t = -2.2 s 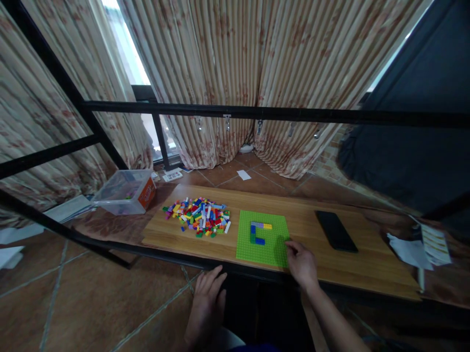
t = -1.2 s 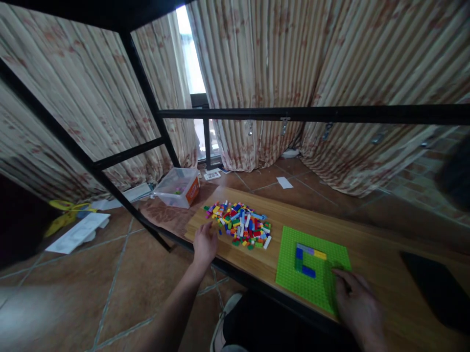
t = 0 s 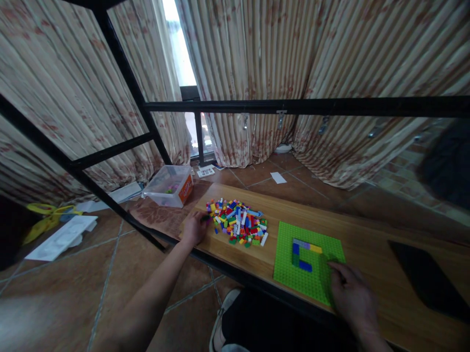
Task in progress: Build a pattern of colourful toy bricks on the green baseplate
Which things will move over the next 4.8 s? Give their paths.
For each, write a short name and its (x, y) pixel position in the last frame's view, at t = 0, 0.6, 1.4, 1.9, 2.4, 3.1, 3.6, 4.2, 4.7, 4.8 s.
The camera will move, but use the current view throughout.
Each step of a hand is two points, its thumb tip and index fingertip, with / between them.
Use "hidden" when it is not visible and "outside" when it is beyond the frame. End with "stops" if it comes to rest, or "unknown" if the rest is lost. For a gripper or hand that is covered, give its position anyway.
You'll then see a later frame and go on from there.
lime green brick: hidden hidden hidden hidden hidden hidden (240, 230) (273, 287) (263, 297) (262, 297)
blue brick: hidden hidden hidden hidden hidden hidden (239, 225) (269, 291) (258, 299) (258, 300)
left hand: (205, 221)/(209, 216) (216, 228)/(217, 224) (214, 232)/(216, 222) (223, 211)/(225, 205) (231, 210)/(240, 205) (230, 211)/(231, 205) (240, 232)/(240, 225) (278, 294)/(272, 283) (264, 300)/(268, 304) (264, 299)/(266, 304)
right hand: (334, 272)/(329, 266) (334, 272)/(329, 266) (335, 270)/(327, 265) (335, 271)/(328, 265) (334, 271)/(328, 266) (335, 271)/(329, 265) (334, 271)/(328, 265) (281, 290)/(277, 278) (263, 300)/(259, 293) (261, 299)/(256, 292)

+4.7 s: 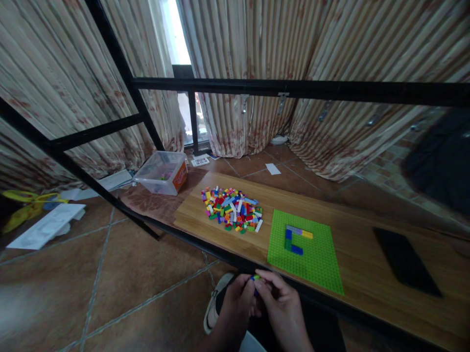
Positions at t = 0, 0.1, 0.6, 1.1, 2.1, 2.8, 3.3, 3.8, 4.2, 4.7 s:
lime green brick: (256, 278) (255, 278) (252, 263) (258, 225) hidden hidden hidden hidden hidden hidden
blue brick: (252, 280) (251, 281) (246, 271) (234, 247) (235, 229) (236, 235) (218, 229) (220, 230) (216, 231) (227, 220)
left hand: (258, 280)/(260, 284) (257, 279)/(259, 284) (249, 267)/(252, 275) (234, 240)/(235, 247) (250, 222)/(252, 224) (252, 230)/(249, 236) (225, 227)/(226, 226) (227, 230)/(226, 222) (225, 229)/(222, 222) (241, 214)/(242, 217)
right hand: (256, 281)/(253, 275) (255, 280)/(250, 274) (254, 261)/(251, 257) (257, 226)/(256, 220) (253, 221)/(252, 221) (258, 219)/(248, 229) (260, 210)/(258, 218) (248, 217)/(248, 208) (245, 215)/(243, 208) (242, 219)/(240, 206)

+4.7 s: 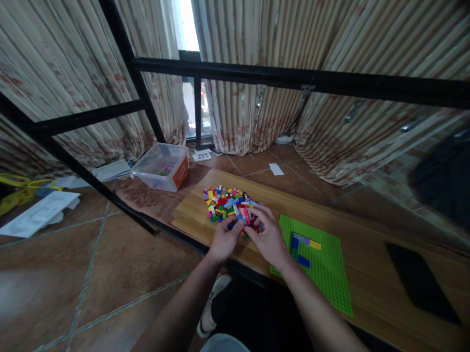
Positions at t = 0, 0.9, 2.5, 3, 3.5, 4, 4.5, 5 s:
blue brick: (231, 225) (246, 233) (242, 217) (243, 215) (240, 212) (243, 235) (235, 244) (237, 244)
blue brick: (250, 220) (255, 226) (252, 221) (252, 221) (253, 227) (254, 235) (267, 253) (279, 266)
left hand: (248, 220)/(248, 223) (259, 228)/(259, 232) (256, 214)/(254, 218) (252, 213)/(252, 217) (247, 213)/(249, 211) (259, 237)/(258, 231) (251, 248)/(246, 240) (251, 250)/(241, 239)
right hand: (248, 225)/(246, 210) (265, 214)/(255, 216) (254, 215)/(250, 217) (256, 215)/(252, 214) (264, 219)/(260, 217) (256, 251)/(256, 232) (267, 262)/(266, 247) (280, 272)/(279, 258)

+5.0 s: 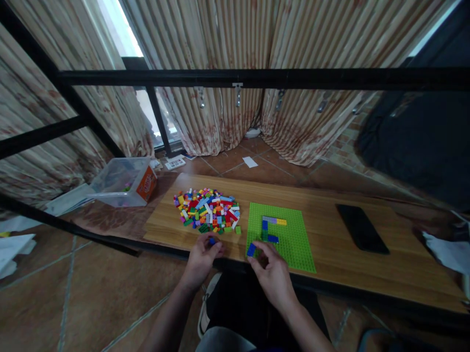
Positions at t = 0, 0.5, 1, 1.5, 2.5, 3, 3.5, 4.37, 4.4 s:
blue brick: (211, 242) (216, 236) stops
blue brick: (251, 250) (228, 236) stops
dark green brick: (205, 229) (205, 229) (202, 228) (253, 253) (279, 238) stops
left hand: (222, 243)/(215, 236) (218, 243)/(213, 231) (202, 232)/(201, 227) (254, 255)/(253, 258) (273, 250)/(274, 234) (273, 252)/(278, 236) stops
right hand: (252, 256)/(250, 243) (230, 244)/(232, 239) (236, 246)/(233, 247) (255, 264)/(253, 247) (287, 241)/(282, 235) (287, 241)/(282, 237) (286, 242)/(281, 237) stops

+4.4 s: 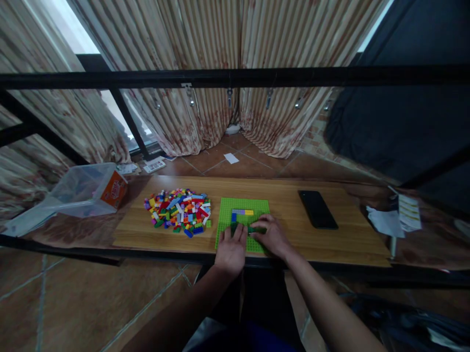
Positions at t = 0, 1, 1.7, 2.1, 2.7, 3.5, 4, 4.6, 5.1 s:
right hand: (252, 234)/(250, 227) (334, 216)/(327, 216) (354, 212)/(343, 206) (340, 211)/(336, 209) (303, 209)/(328, 207) (303, 213)/(326, 211) (328, 217)/(325, 215) (344, 211)/(336, 205) (353, 215)/(339, 214)

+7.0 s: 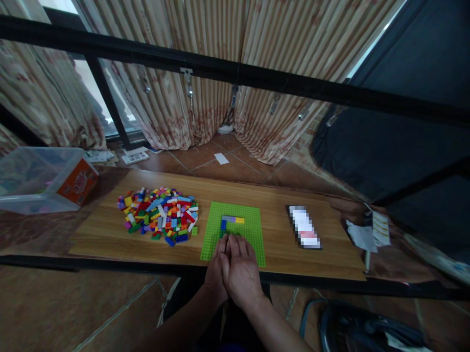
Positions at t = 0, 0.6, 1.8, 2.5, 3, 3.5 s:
left hand: (235, 260)/(237, 239) (229, 258)/(235, 238) (218, 279)/(220, 255) (249, 245)/(241, 221) (251, 247)/(242, 222) (171, 258)/(166, 238)
right hand: (224, 255)/(227, 237) (225, 256)/(228, 236) (253, 238)/(254, 229) stops

